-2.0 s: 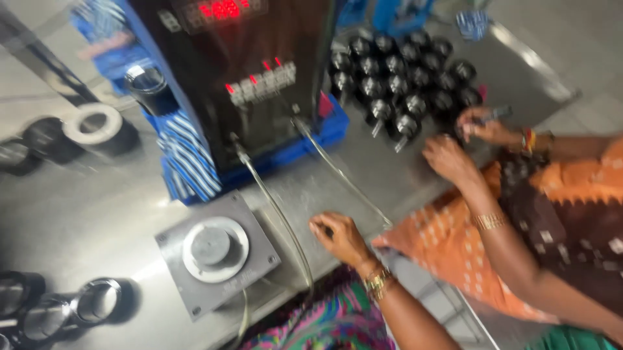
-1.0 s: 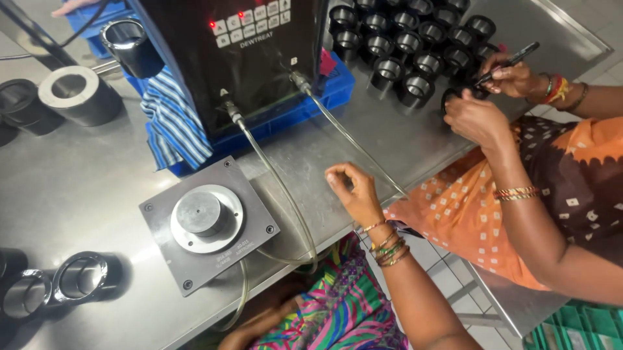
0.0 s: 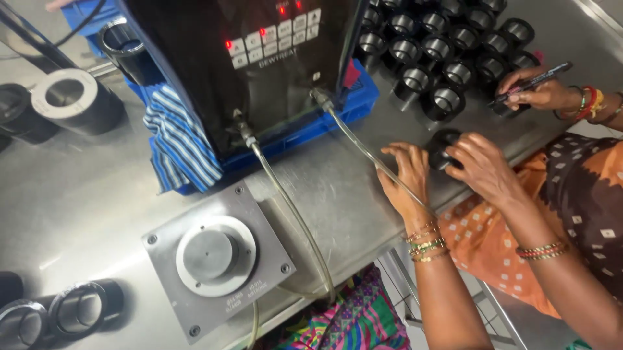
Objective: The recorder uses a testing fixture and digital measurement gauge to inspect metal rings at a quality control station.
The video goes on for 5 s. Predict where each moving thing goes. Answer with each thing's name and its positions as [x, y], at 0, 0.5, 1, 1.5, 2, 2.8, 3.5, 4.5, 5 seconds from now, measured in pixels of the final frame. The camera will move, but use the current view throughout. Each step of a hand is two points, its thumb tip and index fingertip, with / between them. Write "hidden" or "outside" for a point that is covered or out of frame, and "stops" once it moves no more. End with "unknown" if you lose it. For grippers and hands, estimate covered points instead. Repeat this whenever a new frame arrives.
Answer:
black metal ring: [444, 149] [415, 150] [394, 172] [370, 218] [366, 227] [177, 308] [167, 313] [173, 312] [173, 312]
black metal ring: hidden hidden hidden hidden hidden [322, 245] [359, 183] [365, 176] [364, 177]
left hand: [379, 170]/[385, 151] [390, 216]/[385, 205] outside [130, 195]/[160, 188] [90, 222]/[119, 196] [76, 224]/[127, 206] [146, 317]/[201, 235] [207, 344]/[194, 262] [200, 342]/[186, 265]
right hand: [454, 160]/[449, 152] [460, 120]/[446, 115] [372, 180]/[398, 151] [352, 231]/[373, 192] [355, 240]/[363, 199] [191, 326]/[171, 256] [343, 191]/[367, 157] [349, 189]/[374, 151] [349, 189]/[373, 151]

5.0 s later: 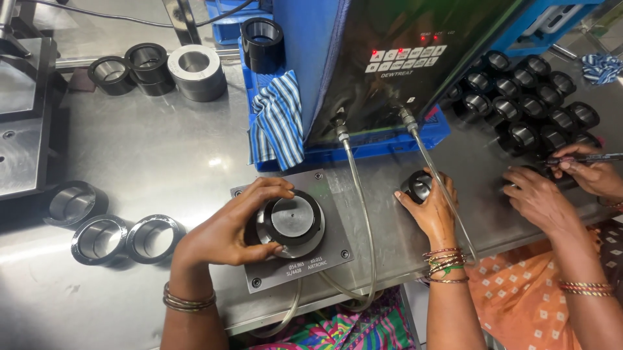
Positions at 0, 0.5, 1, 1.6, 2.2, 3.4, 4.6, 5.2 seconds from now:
black metal ring: [292, 219] [292, 221] [295, 221] [177, 177] [109, 205] [52, 233] stops
black metal ring: [419, 186] [419, 186] [420, 186] [411, 191] [339, 209] [290, 221] [291, 228] [197, 175]
black metal ring: hidden hidden hidden hidden [433, 203] [441, 194] [442, 196] [418, 209]
left hand: [287, 257]/[294, 195] [290, 261]/[300, 205] [307, 252]/[300, 196] [209, 174]/[168, 159] [152, 192]/[151, 183] [301, 253]/[294, 194] [311, 245]/[290, 196] [223, 178]/[186, 160]
right hand: [397, 195]/[427, 169] [396, 195]/[426, 169] [396, 195]/[426, 169] [391, 199]/[417, 174] [325, 229]/[343, 170] [417, 200]/[456, 180] [416, 203]/[457, 179] [404, 216]/[428, 195]

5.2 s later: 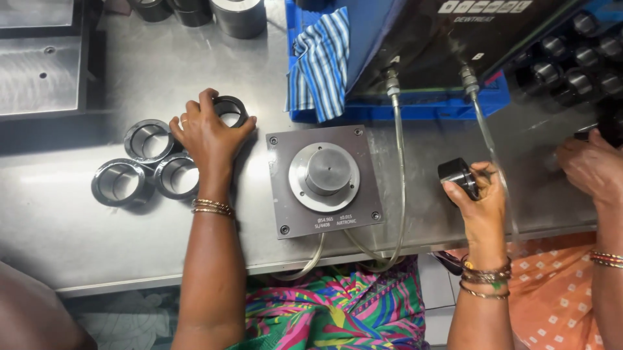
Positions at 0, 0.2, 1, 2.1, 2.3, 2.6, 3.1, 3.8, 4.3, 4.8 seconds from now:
black metal ring: [228, 113] [197, 117] [131, 159] stops
black metal ring: [459, 179] [417, 171] [324, 173] [333, 171] [333, 172] [337, 174] [251, 121] [208, 128] [173, 134] [173, 134]
black metal ring: hidden hidden [515, 173] [515, 173] [515, 172] [513, 173] [511, 176] [429, 179] [325, 171] [326, 167]
left hand: [253, 122]/[216, 98] [225, 123]/[191, 102] [317, 202]/[305, 117] [333, 211]/[339, 148] [337, 216]/[344, 149] [346, 205]/[344, 148] [287, 134]/[246, 98] [211, 119]/[193, 98] [234, 110]/[220, 99] [251, 111]/[239, 103]
right hand: [442, 185]/[473, 165] [391, 188]/[430, 147] [421, 155]/[439, 146] [486, 174]/[530, 161] [485, 174]/[530, 161] [485, 174]/[531, 161] [479, 174]/[542, 162] [400, 201]/[436, 152] [301, 192]/[320, 137] [302, 189]/[323, 141]

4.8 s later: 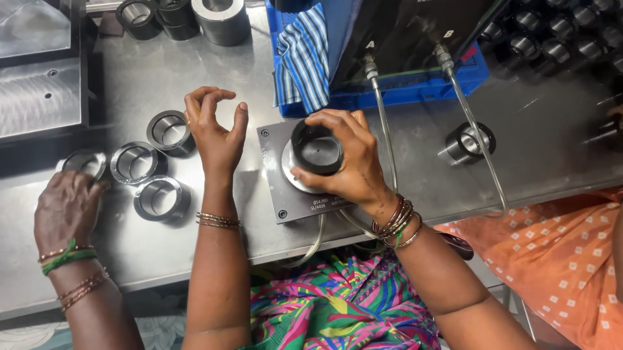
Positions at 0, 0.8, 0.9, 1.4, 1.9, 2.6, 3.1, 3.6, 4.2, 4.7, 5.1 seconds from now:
black metal ring: [317, 148] [322, 156] [322, 156] [330, 157] [333, 153] [332, 143] [222, 144] [187, 146] stops
black metal ring: [471, 142] [471, 142] [471, 142] [479, 141] [480, 138] [480, 139] [472, 143] [431, 152] [312, 159] [326, 149] [334, 153]
left hand: [245, 107]/[234, 101] [289, 135]/[270, 106] [328, 177]/[299, 116] [337, 189]/[335, 135] [347, 190]/[337, 131] [347, 168]/[329, 118] [246, 158]/[216, 125] [206, 141]/[196, 133] [212, 136]/[203, 132] [359, 182]/[325, 128] [339, 187]/[331, 143]
right hand: [298, 171]/[312, 123] [396, 130]/[415, 107] [422, 134]/[441, 116] [457, 140]/[503, 120] [450, 147]/[495, 120] [449, 152]/[495, 123] [445, 152]/[484, 131] [405, 169]/[435, 147] [295, 192]/[307, 136] [438, 142]/[467, 121] [470, 149]/[509, 129]

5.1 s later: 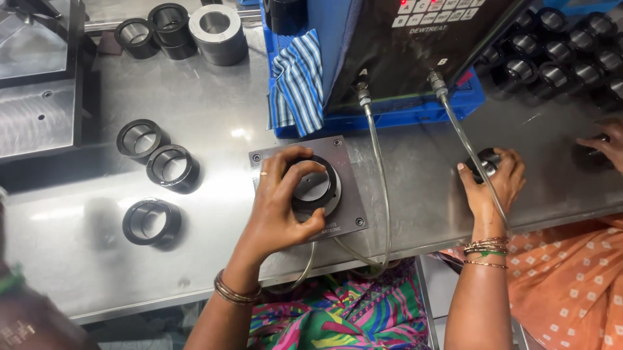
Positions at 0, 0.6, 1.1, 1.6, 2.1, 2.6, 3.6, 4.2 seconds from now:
black metal ring: [311, 183] [319, 183] [321, 188] [215, 192] [186, 202] [178, 202] [159, 215] [159, 215]
black metal ring: [485, 164] [488, 165] [488, 167] [485, 168] [433, 184] [308, 184] [320, 190] [318, 189]
black metal ring: hidden hidden hidden hidden hidden hidden [498, 152] [489, 140]
left hand: [323, 211]/[315, 168] [328, 213]/[316, 167] [328, 205]/[313, 160] [241, 200]/[210, 173] [217, 206]/[183, 188] [208, 204]/[178, 190] [338, 203]/[309, 153] [328, 214]/[308, 156]
right hand: [460, 169]/[497, 150] [460, 169]/[504, 149] [455, 170]/[502, 152] [455, 173]/[497, 154] [416, 198]/[435, 163] [288, 210]/[301, 157] [413, 143]/[424, 134] [461, 146]/[499, 133]

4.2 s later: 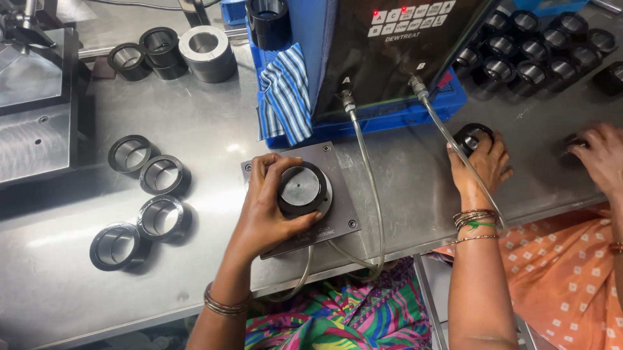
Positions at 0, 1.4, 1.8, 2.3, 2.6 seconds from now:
black metal ring: [301, 189] [209, 200] [193, 205] [155, 218] [153, 223]
black metal ring: [473, 140] [457, 151] [430, 180] [290, 196] [281, 195]
left hand: [318, 217]/[296, 162] [235, 206]/[201, 182] [222, 213]/[184, 188] [169, 214]/[163, 205] [172, 216]/[164, 206]
right hand: [447, 147]/[482, 132] [431, 163]/[482, 133] [410, 190]/[434, 165] [284, 223]/[290, 167] [275, 222]/[281, 169]

